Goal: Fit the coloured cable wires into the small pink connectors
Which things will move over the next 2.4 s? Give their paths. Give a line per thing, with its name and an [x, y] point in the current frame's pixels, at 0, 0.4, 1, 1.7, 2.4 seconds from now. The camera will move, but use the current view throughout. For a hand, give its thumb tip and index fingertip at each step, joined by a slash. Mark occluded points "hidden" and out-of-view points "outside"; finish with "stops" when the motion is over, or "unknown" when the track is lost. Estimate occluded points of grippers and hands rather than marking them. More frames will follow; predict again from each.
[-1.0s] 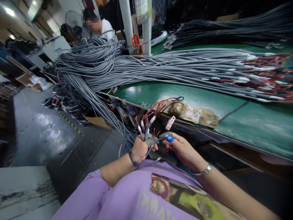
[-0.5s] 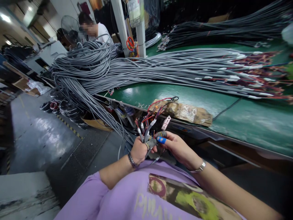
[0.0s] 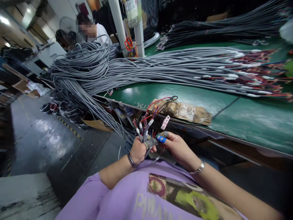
bunch of grey cables with coloured wire ends: [145, 136] [145, 136] [146, 136] [148, 131] [151, 129]
left hand: [157, 138]/[154, 147] [157, 138]/[155, 147] [158, 138]/[156, 147] [159, 140]/[155, 143] [163, 137]/[158, 140]
right hand: [157, 137]/[159, 141] [157, 136]/[158, 140] [157, 136]/[159, 140] [172, 119]/[163, 126] [169, 119]/[167, 127]

